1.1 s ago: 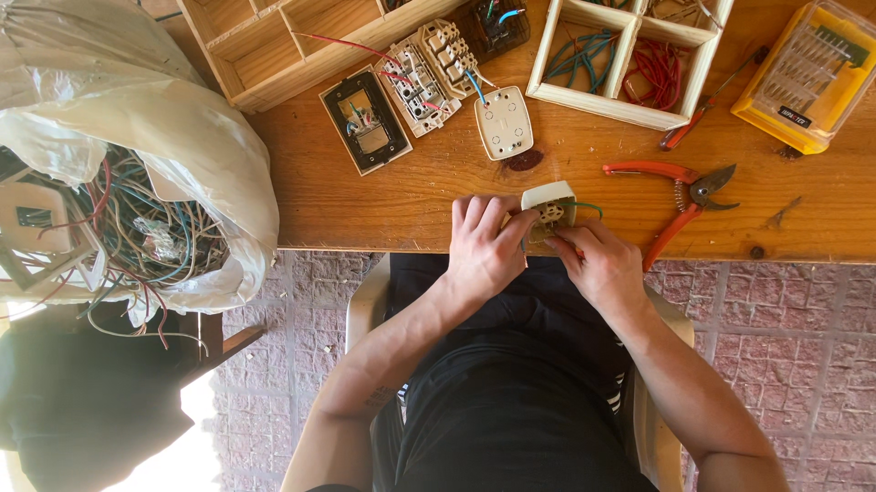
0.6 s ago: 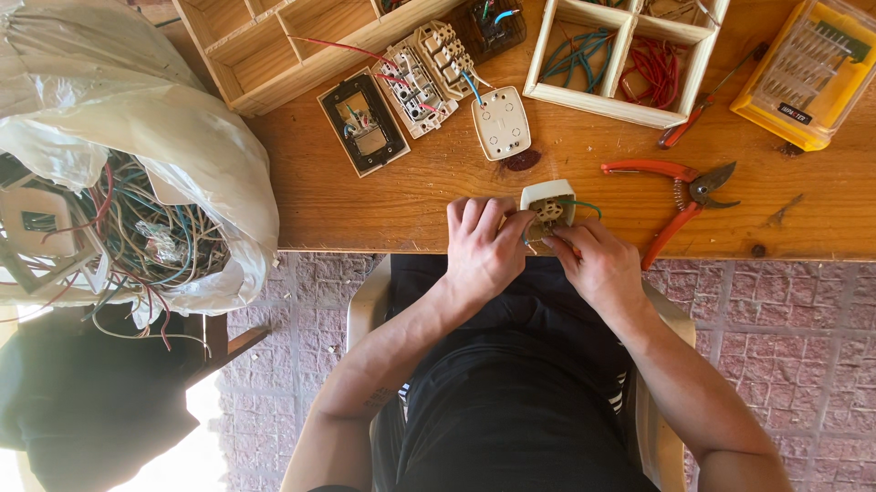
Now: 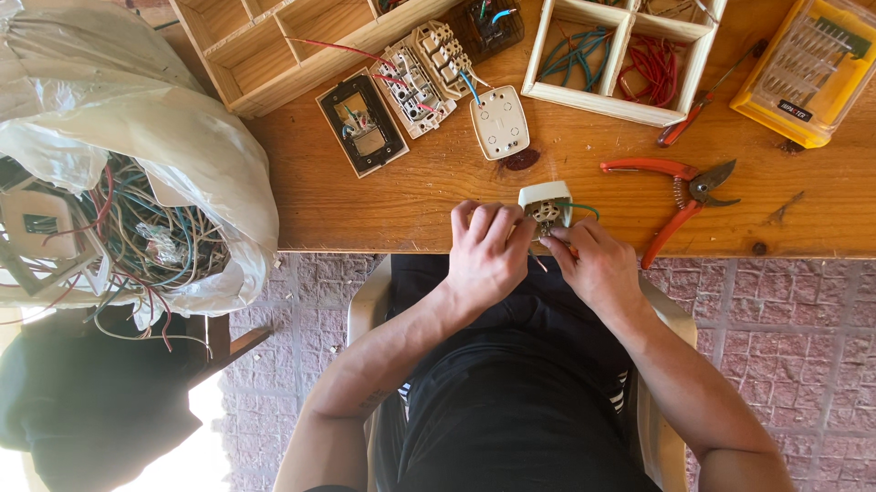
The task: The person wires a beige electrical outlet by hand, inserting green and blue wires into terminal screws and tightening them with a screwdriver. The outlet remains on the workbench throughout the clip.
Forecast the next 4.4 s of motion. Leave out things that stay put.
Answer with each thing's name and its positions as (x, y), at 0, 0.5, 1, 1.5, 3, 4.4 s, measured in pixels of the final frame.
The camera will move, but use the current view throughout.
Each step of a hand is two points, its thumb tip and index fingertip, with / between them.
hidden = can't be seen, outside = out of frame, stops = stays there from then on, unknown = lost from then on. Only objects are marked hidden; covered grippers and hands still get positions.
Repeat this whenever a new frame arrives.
beige electrical outlet with green wire: (546, 209) (551, 225) (533, 216) (526, 211) stops
short blue wire: (532, 253) (487, 247) (481, 260) (489, 255) (484, 195) hidden
left hand: (514, 226)/(528, 227) (519, 239)/(507, 237) (506, 240)/(507, 239) (508, 228)/(509, 226) (505, 205)/(493, 199) (513, 226)/(507, 225)
right hand: (548, 238)/(558, 235) (553, 231)/(565, 241) (529, 234)/(555, 235) (524, 240)/(549, 232) (513, 247)/(544, 237) (540, 219)/(537, 205)

